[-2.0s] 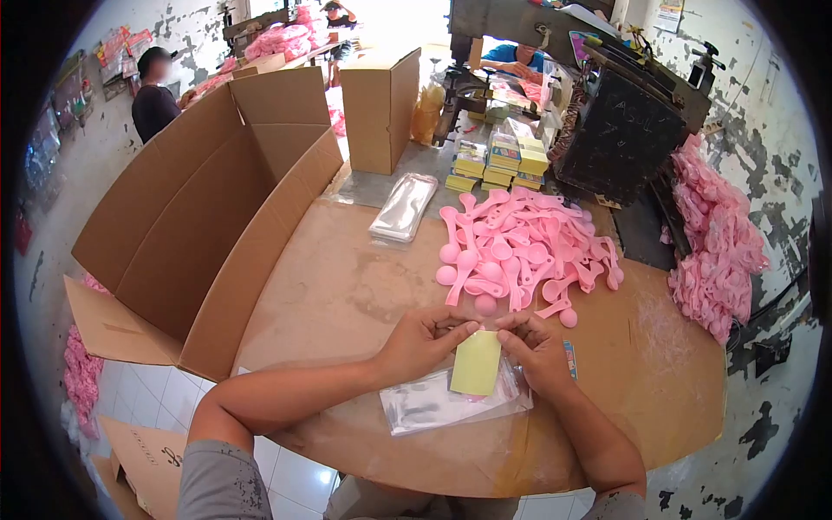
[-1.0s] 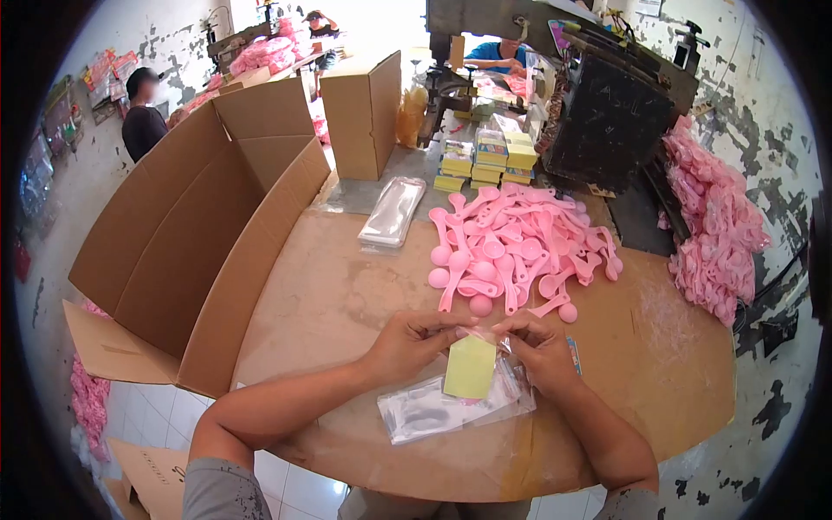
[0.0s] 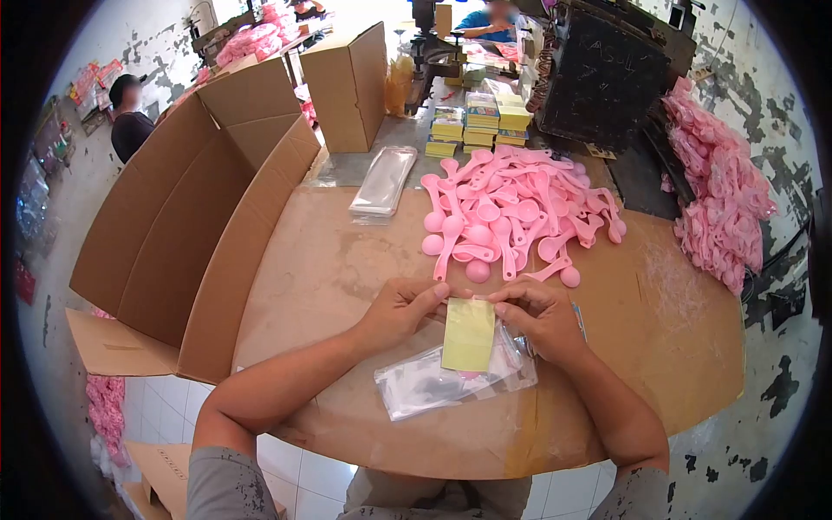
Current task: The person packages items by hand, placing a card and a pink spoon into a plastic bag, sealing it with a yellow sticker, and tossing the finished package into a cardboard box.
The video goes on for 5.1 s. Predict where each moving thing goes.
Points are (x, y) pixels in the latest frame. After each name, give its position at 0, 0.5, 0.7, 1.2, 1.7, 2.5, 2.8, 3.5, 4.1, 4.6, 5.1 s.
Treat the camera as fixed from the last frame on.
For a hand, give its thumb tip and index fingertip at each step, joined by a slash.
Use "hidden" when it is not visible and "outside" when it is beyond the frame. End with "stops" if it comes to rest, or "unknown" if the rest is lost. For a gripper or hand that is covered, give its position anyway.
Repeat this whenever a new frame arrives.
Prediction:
clear bag packed with card and pink spoon: (468, 335) (472, 324) (474, 317) (439, 251) (200, 244) hidden hidden hidden hidden hidden hidden
clear plastic bag: hidden hidden hidden (448, 371) (448, 371) (456, 333) (453, 327) (437, 331) (437, 318) (440, 327) (443, 345)
blue printed card with yellow back: hidden hidden hidden hidden (554, 331) (536, 326) (534, 330) (536, 309) (523, 301) (532, 279) (494, 326)
left hand: (450, 295)/(470, 287) (456, 298)/(470, 281) (456, 295)/(466, 266) (419, 250)/(426, 239) (424, 245)/(424, 235) (460, 353)/(473, 288) (465, 340)/(468, 283) (451, 307)/(449, 299) (453, 291)/(455, 285) (462, 301)/(466, 285) (472, 331)/(484, 301)
right hand: (500, 308)/(491, 300) (491, 317)/(489, 289) (493, 322)/(489, 301) (510, 308)/(506, 289) (553, 304)/(550, 284) (532, 345)/(530, 304) (528, 346)/(523, 305) (540, 304)/(546, 292) (543, 304)/(538, 281) (549, 285)/(551, 257) (514, 312)/(517, 287)

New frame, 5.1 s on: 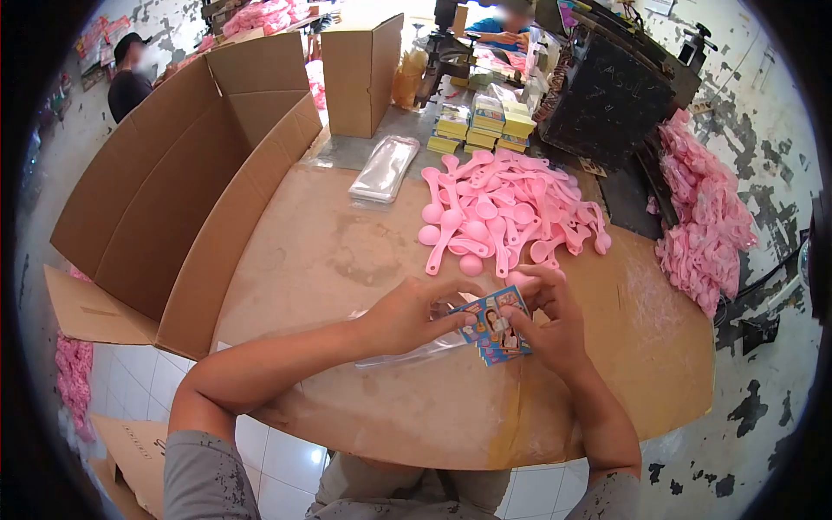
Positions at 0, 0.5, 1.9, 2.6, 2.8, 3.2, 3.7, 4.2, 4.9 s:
clear plastic bag: (439, 331) (445, 314) (423, 306) (421, 314) (424, 316) (429, 320) (428, 317) (429, 314) (431, 310)
blue printed card with yellow back: (491, 316) (443, 313) (421, 308) (418, 315) (423, 317) (427, 323) (426, 320) stops
pink plastic spoon: hidden hidden (521, 271) (530, 266) (543, 268) (492, 290) (488, 268) (493, 273) (444, 292)
left hand: (469, 320)/(482, 293) (463, 292)/(473, 272) (442, 276)/(447, 273) (447, 280)/(452, 277) (447, 284)/(454, 275) (451, 292)/(464, 281) (449, 284)/(467, 273) stops
right hand: (511, 304)/(515, 281) (506, 320)/(503, 293) (540, 279)/(535, 263) (542, 275)/(538, 263) (557, 274)/(555, 264) (509, 283)/(504, 279) (504, 255)/(499, 254) (507, 260)/(504, 259) (476, 263)/(446, 226)

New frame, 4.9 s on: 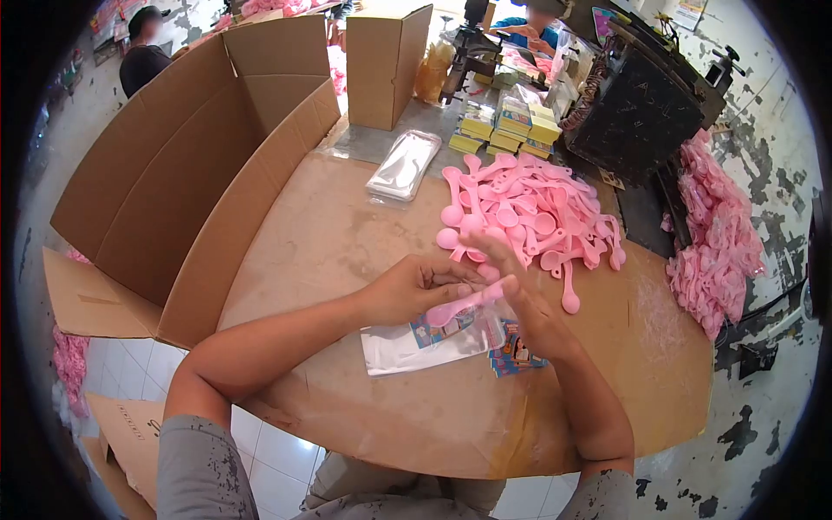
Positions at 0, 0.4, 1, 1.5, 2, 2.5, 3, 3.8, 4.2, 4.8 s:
clear plastic bag: (449, 320) (446, 329) (525, 310) (492, 351) (475, 362) (479, 357) (491, 340) (491, 313) stops
blue printed card with yellow back: (443, 325) (438, 338) (464, 350) (491, 361) (472, 370) (476, 365) (489, 345) (490, 317) stops
pink plastic spoon: (464, 304) (454, 319) (525, 312) hidden hidden hidden hidden hidden hidden hidden
left hand: (467, 293)/(483, 281) (473, 299)/(487, 298) (488, 336)/(515, 293) (487, 311)/(508, 281) (479, 333)/(501, 286) (479, 328)/(503, 292) (485, 302)/(504, 277) (481, 272)/(494, 246) (476, 275)/(484, 265) (467, 278)/(481, 267)
right hand: (504, 280)/(473, 236) (496, 303)/(483, 256) (540, 290)/(548, 254) (540, 276)/(549, 251) (506, 305)/(506, 285) (585, 262)/(589, 258) (672, 324)/(676, 291) (510, 297)/(502, 272) (520, 288)/(515, 271) (532, 289)/(522, 277)

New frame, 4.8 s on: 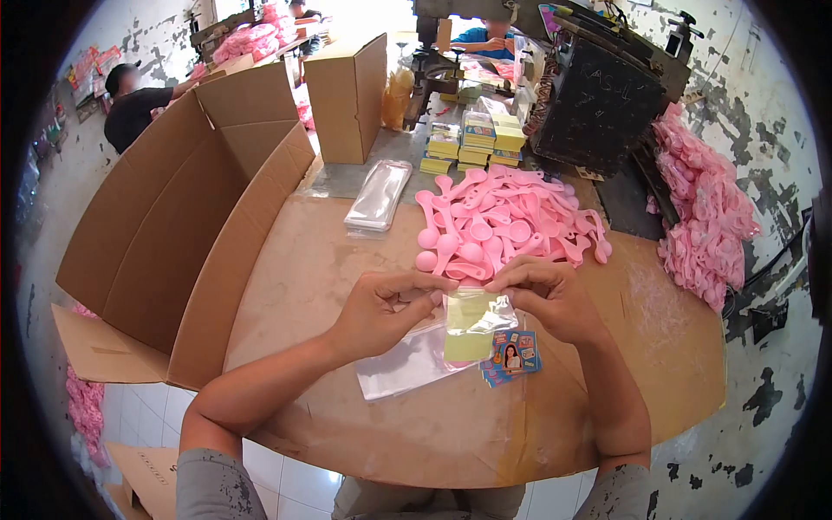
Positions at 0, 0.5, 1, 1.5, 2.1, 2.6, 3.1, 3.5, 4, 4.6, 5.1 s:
clear plastic bag: (472, 326) (470, 323) (460, 275) hidden hidden hidden hidden hidden hidden hidden hidden
blue printed card with yellow back: (469, 326) (470, 322) (461, 275) hidden hidden hidden hidden hidden hidden hidden hidden
clear plastic bag: hidden (417, 361) (417, 361) (426, 358) (423, 349) (422, 338) (428, 344) (443, 331) (434, 338) (435, 338) (432, 345)
blue printed card with yellow back: (516, 352) (516, 352) (516, 352) (515, 353) (517, 341) (519, 320) (486, 325) (457, 316) (433, 340) (434, 338) (430, 350)
pink plastic spoon: hidden hidden hidden hidden hidden hidden hidden hidden (500, 283) (503, 289) (472, 302)
left hand: (438, 297)/(451, 285) (441, 297)/(450, 285) (433, 286)/(437, 282) (448, 329)/(442, 300) (441, 327)/(441, 307) (445, 307)/(448, 285) (453, 326)/(460, 293) (451, 315)/(458, 284) (446, 312)/(456, 290) (450, 318)/(461, 298) (451, 313)/(462, 300)
right hand: (504, 298)/(492, 289) (496, 297)/(485, 274) (499, 302)/(488, 279) (526, 360)/(520, 334) (535, 330)/(535, 317) (530, 309)/(525, 296) (495, 311)/(489, 295) (485, 310)/(484, 293) (501, 300)/(489, 278) (522, 261)/(520, 239) (491, 289)/(490, 252)

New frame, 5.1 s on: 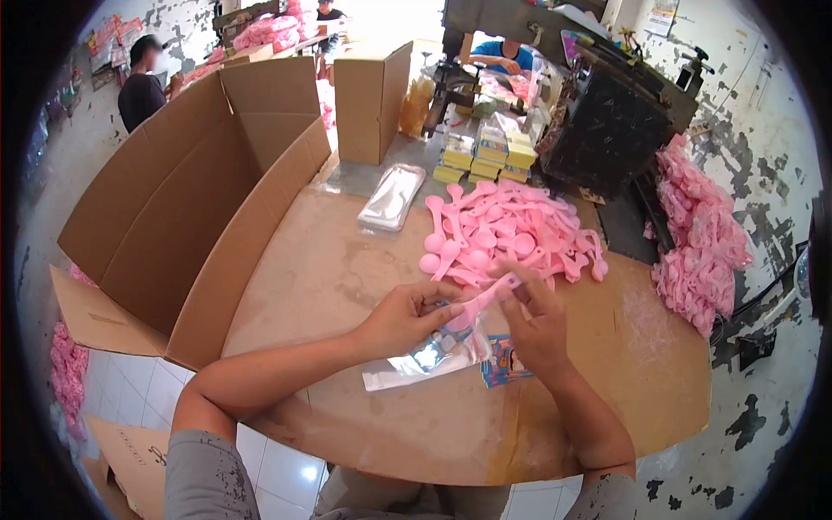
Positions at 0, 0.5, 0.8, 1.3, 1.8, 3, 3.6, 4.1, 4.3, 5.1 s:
clear plastic bag: (439, 341) (432, 365) (497, 359) (477, 362) (455, 379) (471, 357) (477, 352) stops
blue printed card with yellow back: (437, 344) (432, 375) (448, 374) (475, 371) (451, 387) (467, 362) (477, 355) stops
pink plastic spoon: (481, 302) (430, 362) (503, 357) hidden hidden hidden hidden hidden hidden hidden
left hand: (459, 312)/(469, 301) (466, 335)/(479, 322) (468, 361)/(497, 313) (474, 332)/(492, 303) (473, 360)/(488, 304) (467, 318)/(471, 326) (466, 309)/(473, 310) (461, 314)/(468, 305) (462, 314)/(470, 303) (458, 317)/(467, 311)
right hand: (500, 291)/(501, 258) (487, 339)/(474, 319) (517, 336)/(518, 328) (522, 302)/(526, 290) (493, 323)/(493, 306) (662, 307)/(659, 291) (504, 344)/(499, 316) (499, 321)/(492, 310) (501, 322)/(495, 311) (501, 332)/(497, 322)

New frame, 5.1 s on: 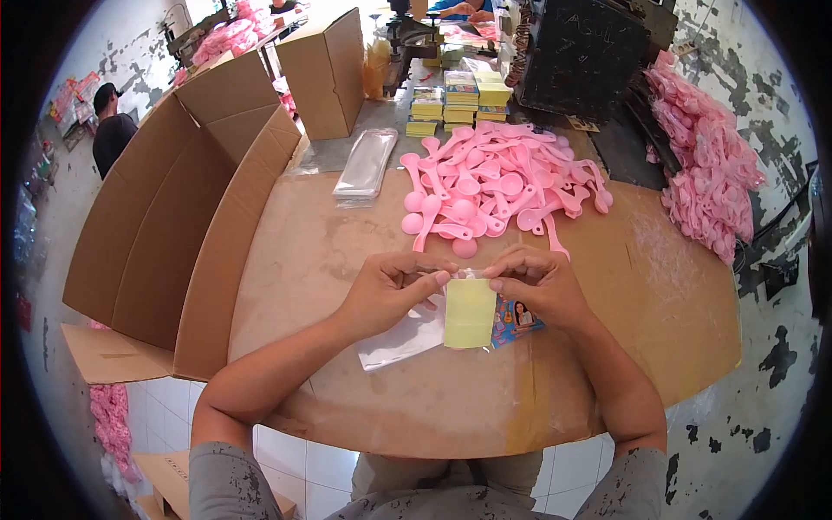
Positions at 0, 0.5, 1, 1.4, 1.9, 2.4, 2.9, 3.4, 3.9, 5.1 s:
clear plastic bag: (469, 311) (471, 305) (467, 282) (180, 188) hidden hidden hidden hidden hidden hidden
blue printed card with yellow back: (469, 313) (471, 306) (469, 283) (178, 193) hidden hidden hidden hidden hidden hidden
blue printed card with yellow back: (519, 315) (519, 315) (519, 315) (519, 315) (521, 292) (503, 278) (493, 281) (497, 273) (477, 298) (435, 318)
pink plastic spoon: (554, 238) (554, 238) (554, 238) (554, 238) (554, 238) (554, 238) (554, 238) (554, 238) (554, 238) (511, 260)
left hand: (442, 277)/(453, 268) (447, 283)/(456, 260) (442, 285)/(448, 258) (312, 175)/(352, 166) (440, 292)/(438, 276) (435, 287)/(430, 274) (437, 280)/(435, 268) (436, 281)/(442, 260) (443, 297)/(447, 265) (451, 299)/(462, 273)
right hand: (495, 286)/(488, 275) (495, 279)/(487, 256) (496, 287)/(484, 268) (540, 285)/(534, 265) (537, 288)/(535, 267) (534, 276)/(531, 265) (507, 270)/(505, 260) (513, 262)/(511, 248) (496, 285)/(491, 270) (518, 258)/(526, 208)

